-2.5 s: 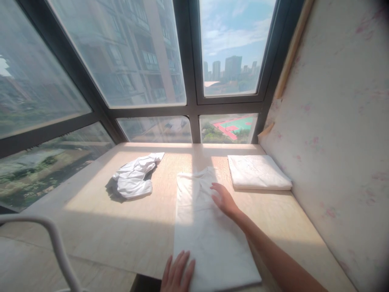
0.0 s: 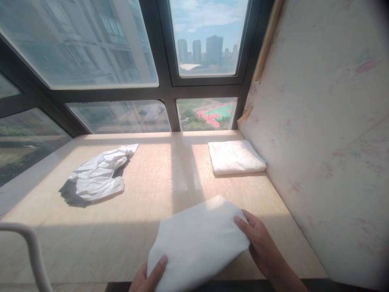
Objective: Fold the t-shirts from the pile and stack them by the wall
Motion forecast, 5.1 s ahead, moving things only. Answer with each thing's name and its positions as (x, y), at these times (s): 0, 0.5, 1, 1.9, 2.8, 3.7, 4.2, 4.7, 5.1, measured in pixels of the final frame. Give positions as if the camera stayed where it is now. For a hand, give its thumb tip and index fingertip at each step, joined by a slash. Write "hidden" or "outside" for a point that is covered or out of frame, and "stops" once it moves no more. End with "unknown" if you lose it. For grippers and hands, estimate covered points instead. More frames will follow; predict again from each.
plain white t-shirt: (198, 242) (231, 143) (234, 151) (236, 157) stops
white sleeveless shirt with black lettering: (100, 174) (100, 174) (100, 174) (100, 174) (98, 177) (145, 199) (144, 198) (209, 166) (194, 223)
dark gray t-shirt: (70, 195) (70, 195) (70, 195) (70, 195) (70, 195) (113, 238) (121, 234) (93, 201) (95, 199)
right hand: (235, 217)/(228, 219) (263, 132)/(264, 137) (255, 154)/(254, 153) (239, 162)/(240, 157) (193, 202)/(189, 192) (192, 207)/(187, 196) (184, 186)/(179, 188) (259, 120)/(229, 102) (192, 192)/(190, 187)

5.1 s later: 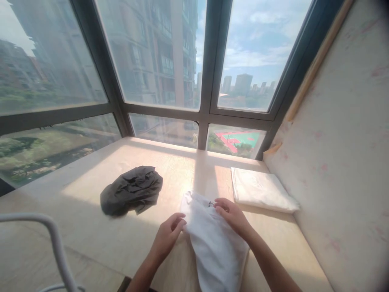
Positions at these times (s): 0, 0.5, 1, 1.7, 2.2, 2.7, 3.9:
white sleeveless shirt with black lettering: (214, 242) (216, 238) (215, 247) (217, 250) (216, 271) (209, 259) (200, 276)
left hand: (183, 221)/(185, 218) (206, 256)/(206, 246) (197, 238)/(197, 233) (198, 251)/(191, 245) (207, 235)/(207, 219) (183, 203)/(185, 205) (159, 242)/(161, 222)
right hand: (217, 209)/(213, 204) (232, 223)/(229, 226) (226, 249)/(221, 251) outside unknown

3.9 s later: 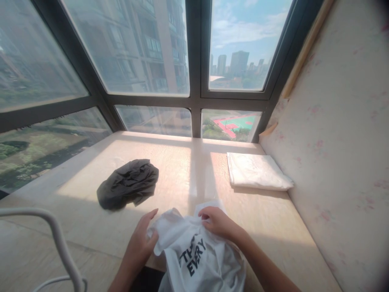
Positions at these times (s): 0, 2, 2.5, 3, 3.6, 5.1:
white sleeveless shirt with black lettering: (198, 255) (216, 140) (215, 192) (200, 196) (201, 201) (201, 201)

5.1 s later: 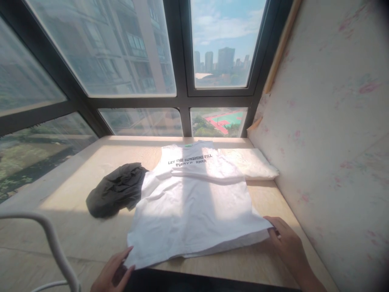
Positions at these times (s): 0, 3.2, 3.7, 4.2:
white sleeveless shirt with black lettering: (194, 199) (182, 183) (183, 192) (184, 199)
dark gray t-shirt: (115, 190) (115, 190) (115, 190) (110, 181)
left hand: (131, 266)/(131, 250) (88, 222)/(87, 225) (91, 238)/(98, 236) (137, 181)/(132, 177)
right hand: (271, 227)/(263, 220) (259, 221)/(253, 217) unknown

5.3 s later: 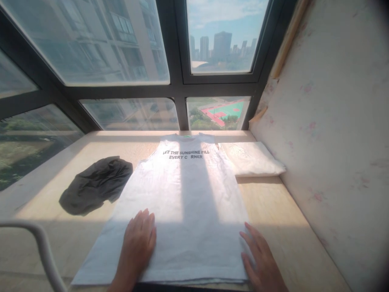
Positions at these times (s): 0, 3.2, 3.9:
right hand: (246, 252)/(240, 234) (195, 162)/(196, 155) (192, 168)/(193, 163)

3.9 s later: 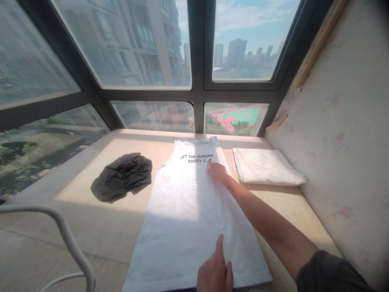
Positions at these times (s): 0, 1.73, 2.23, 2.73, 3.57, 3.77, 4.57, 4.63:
white sleeveless shirt with black lettering: (193, 207) (192, 210) (211, 204) (208, 202) (208, 202) (208, 202) (205, 190) (205, 190)
right hand: (207, 169)/(208, 165) (158, 171)/(160, 169) (199, 159)/(197, 155) (217, 186)/(213, 178) (221, 192)/(217, 183) stops

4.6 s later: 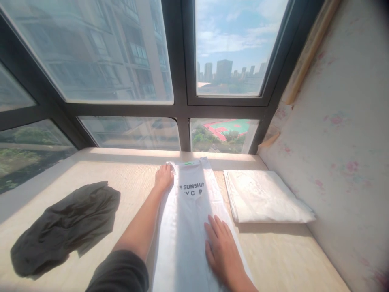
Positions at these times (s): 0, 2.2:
white sleeveless shirt with black lettering: (193, 227) (200, 268)
right hand: (213, 243)/(204, 226) (194, 223)/(186, 216)

